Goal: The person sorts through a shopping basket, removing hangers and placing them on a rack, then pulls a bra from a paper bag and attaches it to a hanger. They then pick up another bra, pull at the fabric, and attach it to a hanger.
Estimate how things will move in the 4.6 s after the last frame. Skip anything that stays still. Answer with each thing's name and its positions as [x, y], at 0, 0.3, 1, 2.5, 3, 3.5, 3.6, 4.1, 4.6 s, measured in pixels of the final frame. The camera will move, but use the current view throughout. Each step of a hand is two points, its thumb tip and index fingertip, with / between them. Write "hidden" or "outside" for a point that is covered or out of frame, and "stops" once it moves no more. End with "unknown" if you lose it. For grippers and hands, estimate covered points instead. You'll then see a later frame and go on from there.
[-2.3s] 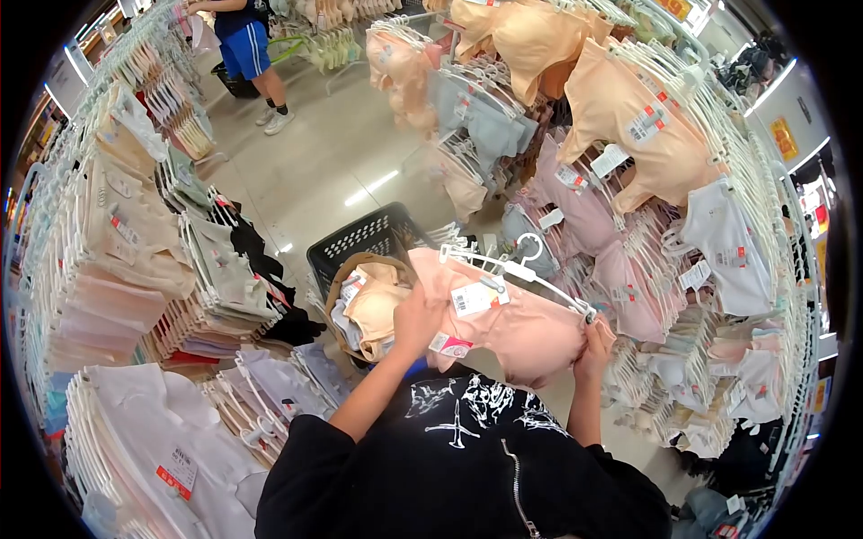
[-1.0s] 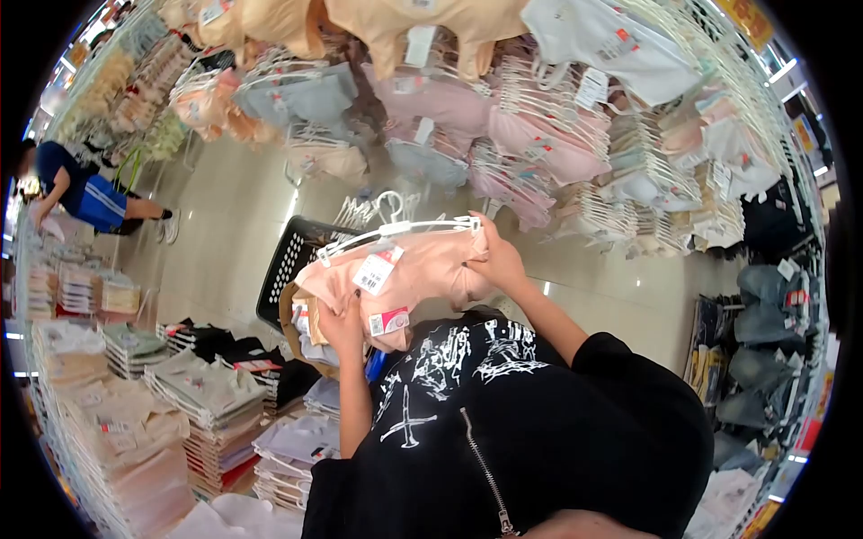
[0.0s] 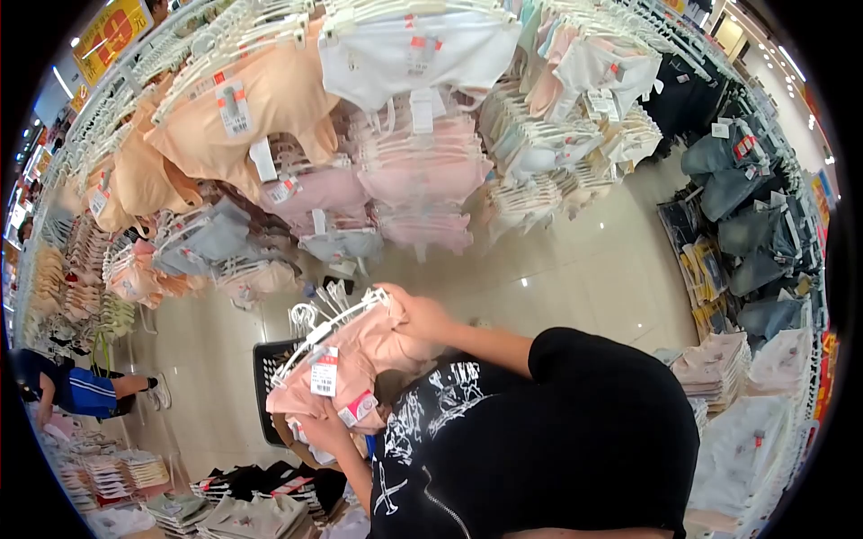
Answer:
pink bra on white hanger: [353, 361] [346, 365] [340, 372] [344, 370] [369, 345] [413, 275] [409, 274] [428, 265] [455, 254]
left hand: [326, 400]/[299, 405] [327, 402]/[303, 404] [323, 404]/[297, 409] [297, 423]/[291, 410] [319, 411]/[316, 405] [355, 399]/[347, 394] [367, 399]/[352, 392] [371, 396]/[354, 386] [371, 396]/[354, 384]
right hand: [399, 327]/[382, 284] [395, 333]/[380, 287] [390, 324]/[375, 283] [392, 319]/[378, 280] [425, 240]/[422, 249] [446, 224]/[449, 228] [445, 227]/[448, 232] [468, 209]/[468, 215] [490, 193]/[492, 202]

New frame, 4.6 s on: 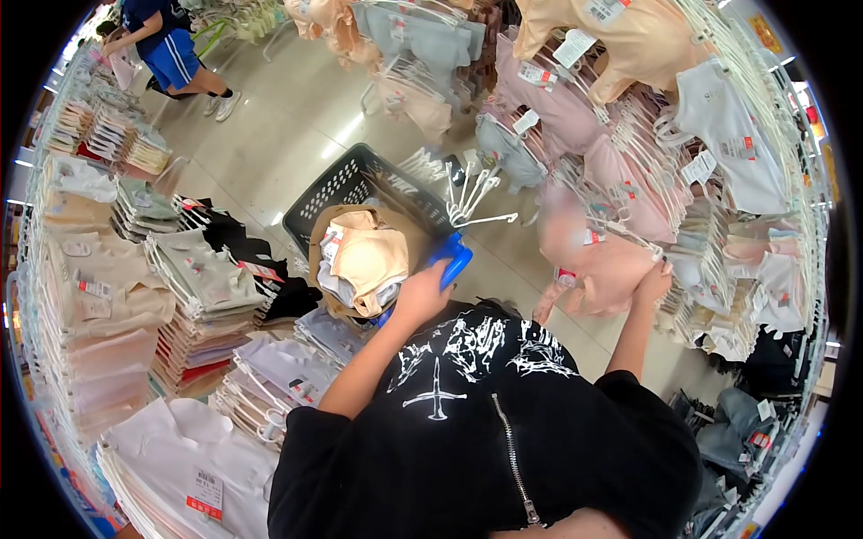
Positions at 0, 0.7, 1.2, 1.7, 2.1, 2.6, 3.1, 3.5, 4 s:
black shopping basket with blue handle: [367, 218] [379, 225] [381, 222] [377, 217] [379, 217] [373, 217] [355, 217] [346, 210] [328, 195]
left hand: [450, 287]/[447, 264] [455, 287]/[447, 264] [455, 284]/[447, 264] [453, 285]/[447, 266] [452, 283]/[445, 262] [449, 285]/[443, 262] [444, 281]/[440, 258] [428, 260]/[427, 245] [388, 221]/[389, 203]
right hand: [661, 259]/[654, 265] [537, 341]/[540, 347] [525, 329]/[533, 336] [518, 321]/[521, 328] [514, 320]/[521, 323] [521, 324]/[526, 325] [522, 301]/[528, 307] [528, 290]/[532, 293] [559, 215]/[565, 215]

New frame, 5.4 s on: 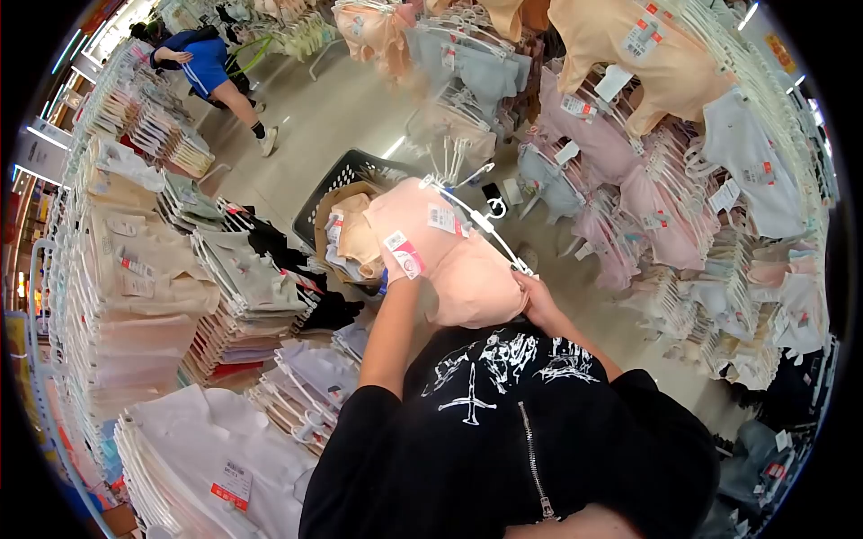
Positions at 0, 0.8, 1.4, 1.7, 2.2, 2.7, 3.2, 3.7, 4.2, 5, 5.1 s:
pink bra on white hanger: [445, 253] [440, 255] [446, 255] [451, 255] [447, 247] [432, 230] [383, 212] [339, 197] [352, 163] outside outside
black shopping basket with blue handle: [361, 216] [361, 216] [361, 216] [361, 216] [361, 216] [361, 216] [324, 182] [306, 170] [297, 169] [306, 169] [305, 169]
left hand: [429, 231]/[418, 221] [428, 233]/[416, 222] [427, 232]/[416, 221] [426, 231]/[413, 220] [419, 229]/[406, 219] [393, 209]/[381, 199] [337, 179]/[326, 173] [297, 155]/[287, 151] [312, 152]/[307, 147] [305, 142]/[300, 145] [304, 142]/[297, 146]
right hand: [515, 271]/[506, 271] [501, 281]/[499, 288] [492, 293]/[491, 294] [489, 294]/[487, 293] [483, 284]/[479, 283] [466, 236]/[463, 237] [411, 180]/[409, 180] [360, 139]/[363, 143] [370, 77]/[366, 78] outside outside

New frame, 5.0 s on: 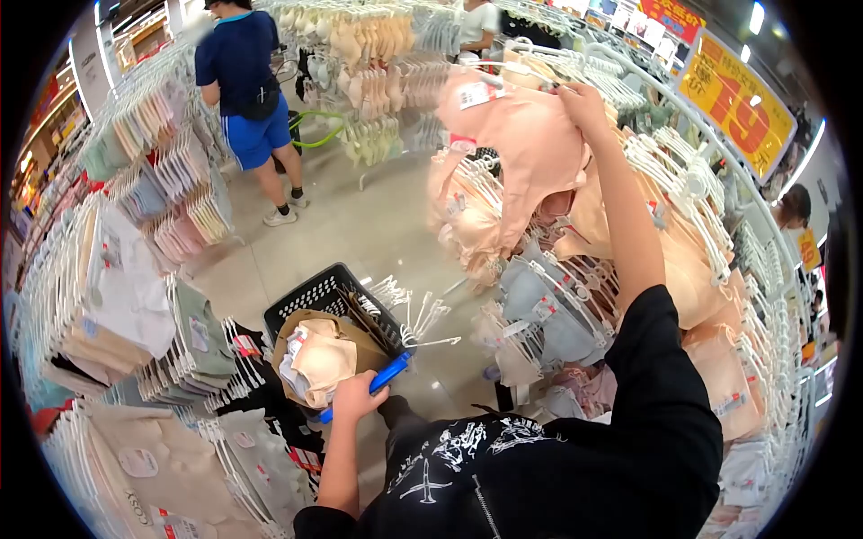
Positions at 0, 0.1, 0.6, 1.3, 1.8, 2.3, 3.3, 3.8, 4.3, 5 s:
pink bra on white hanger: [519, 135] [522, 124] [571, 119] [553, 119] [536, 103] [545, 132] stops
black shopping basket with blue handle: [333, 330] [332, 331] [331, 329] [328, 330] [324, 329] [328, 329] [365, 380] stops
cream bra: [321, 360] [321, 360] [321, 360] [321, 360] [321, 360] [321, 360] [321, 360] [377, 416] [365, 415] [374, 409]
left hand: [388, 390]/[376, 383] [386, 389]/[373, 384] [382, 387]/[370, 383] [380, 385]/[371, 381] [384, 387]/[372, 381] [385, 396]/[373, 387] [440, 439]/[431, 438] [361, 396]/[362, 391] [365, 434]/[352, 424] [371, 468]/[363, 468]
right hand: [559, 88]/[553, 92] [557, 84]/[552, 88] [590, 72]/[591, 72] [570, 86]/[574, 87] [543, 78]/[546, 50] [362, 382]/[357, 380] [424, 420]/[419, 423] [426, 426]/[422, 428] [438, 414]/[430, 415] [395, 429]/[384, 418]

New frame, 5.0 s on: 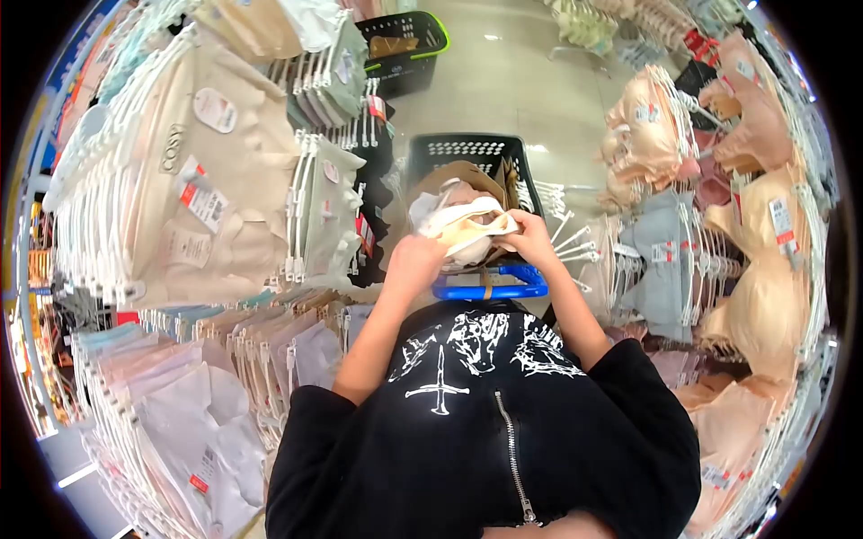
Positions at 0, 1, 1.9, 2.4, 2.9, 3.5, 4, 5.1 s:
cream bra: [467, 226] [519, 214] [449, 224] [476, 249] [467, 255] [460, 230] [498, 232] [508, 265]
white plastic clip hanger: hidden hidden [558, 269] [565, 268] [602, 262] [504, 200] [588, 234] [594, 231]
left hand: [447, 259]/[440, 253] [413, 227]/[407, 227] [422, 222]/[420, 222] [427, 245]/[429, 238] [427, 246]/[420, 239] [401, 199]/[404, 172] [508, 189]/[492, 180] [511, 237]/[509, 219]
right hand: [496, 237]/[493, 222] [620, 182]/[623, 174] [569, 281]/[568, 280] [580, 279]/[579, 277] [639, 275]/[637, 279] [586, 247]/[564, 241] [621, 221]/[634, 169] [608, 224]/[582, 214]

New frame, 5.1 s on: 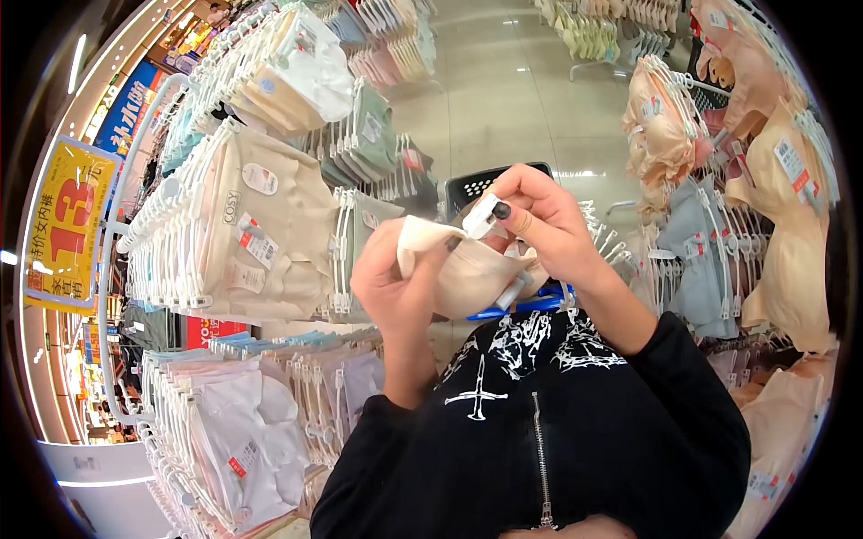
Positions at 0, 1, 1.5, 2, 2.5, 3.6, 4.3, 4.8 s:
cream bra: [465, 267] [483, 286] [440, 289] [426, 295] [433, 288] [476, 293] [486, 302] [490, 309]
white plastic clip hanger: [496, 218] [497, 252] [471, 249] [444, 258] [431, 251] [445, 286] [442, 309] [444, 315]
left hand: [439, 239]/[430, 225] [473, 265]/[468, 248] [363, 263]/[349, 249] [352, 271]/[341, 260] [340, 280]/[333, 271] [494, 272]/[500, 263] [496, 265]/[492, 263] [499, 274]/[496, 274]
right hand: [503, 209]/[486, 207] [478, 252]/[462, 229] [539, 263]/[522, 263] [529, 292]/[510, 278] [526, 256]/[516, 250] [506, 278]/[506, 266] [531, 277]/[528, 270] [538, 296]/[535, 288]

